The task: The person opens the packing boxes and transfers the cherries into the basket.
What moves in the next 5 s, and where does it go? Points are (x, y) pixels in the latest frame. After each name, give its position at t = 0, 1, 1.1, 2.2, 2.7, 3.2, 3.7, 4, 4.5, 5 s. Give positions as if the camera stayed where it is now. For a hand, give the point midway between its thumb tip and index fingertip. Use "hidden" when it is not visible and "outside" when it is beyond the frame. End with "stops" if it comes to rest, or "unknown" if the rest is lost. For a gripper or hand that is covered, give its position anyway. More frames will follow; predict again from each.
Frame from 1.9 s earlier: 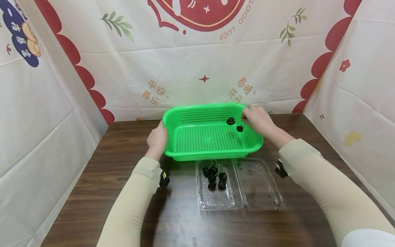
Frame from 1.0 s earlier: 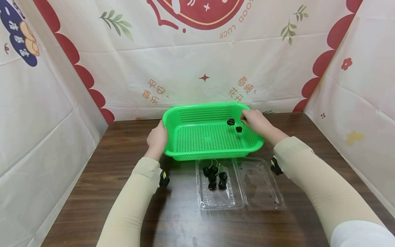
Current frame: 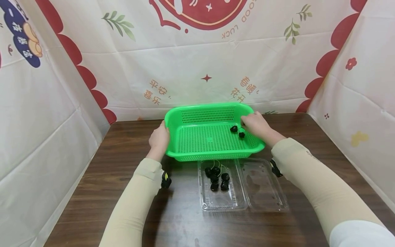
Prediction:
right hand: (250, 125) (248, 128) (248, 128) (248, 127) (248, 129) (245, 132) (242, 136) (239, 139) (235, 150) (232, 158)

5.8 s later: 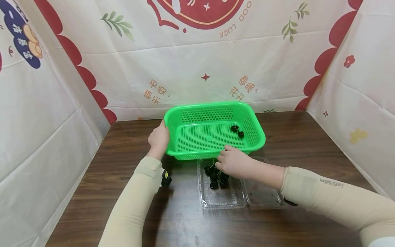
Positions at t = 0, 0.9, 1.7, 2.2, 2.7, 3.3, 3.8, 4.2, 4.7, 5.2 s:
pair of dark cherries: (219, 177) (219, 177) (217, 175) (218, 166) (216, 162) (218, 150) (222, 134) (226, 130) (229, 133) (232, 136)
right hand: (231, 164) (233, 167) (232, 167) (233, 162) (235, 157) (237, 146) (242, 132) (243, 129) (246, 130) (246, 133)

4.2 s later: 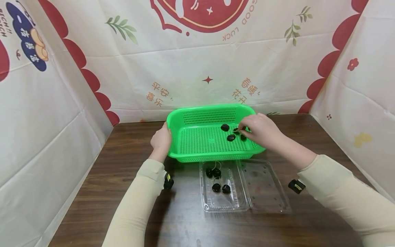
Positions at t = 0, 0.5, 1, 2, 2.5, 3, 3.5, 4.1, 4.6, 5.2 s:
pair of dark cherries: (228, 132) (232, 135) (234, 138) (236, 141) (237, 143) (238, 144) stops
right hand: (246, 131) (248, 132) (249, 135) (251, 139) (252, 137) (252, 138) (253, 139) (252, 138) (250, 140) (244, 145)

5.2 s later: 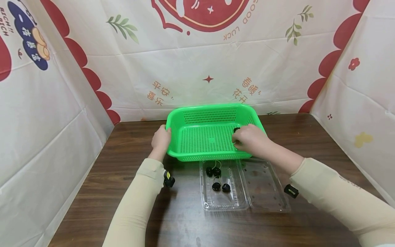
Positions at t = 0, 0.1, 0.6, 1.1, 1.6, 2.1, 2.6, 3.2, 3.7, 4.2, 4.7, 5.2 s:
pair of dark cherries: (221, 187) (221, 187) (221, 187) (221, 187) (221, 187) (221, 187) (221, 187) (222, 187) (222, 189) (224, 193) (226, 196) (229, 197)
right hand: (244, 144) (241, 146) (234, 152) (229, 159) (226, 168) (227, 174) (228, 178) (229, 178) (230, 179) (232, 182) stops

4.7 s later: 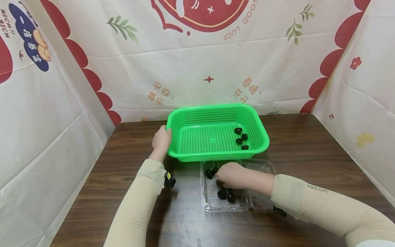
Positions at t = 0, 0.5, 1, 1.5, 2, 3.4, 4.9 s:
pair of dark cherries: (226, 196) (230, 197) (229, 197) (226, 188) (225, 181) (227, 145) (235, 138)
right hand: (232, 183) (233, 183) (235, 182) (236, 178) (235, 171) (236, 137) (241, 128)

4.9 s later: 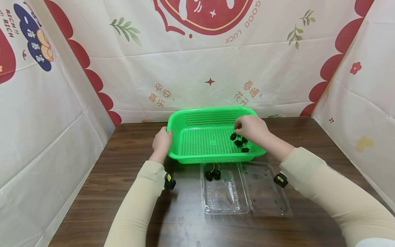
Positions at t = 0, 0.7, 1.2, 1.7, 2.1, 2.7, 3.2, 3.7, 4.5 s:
right hand: (242, 130) (248, 129) (246, 131) (249, 128) (247, 131) (243, 134) (244, 134) (245, 131) (235, 135)

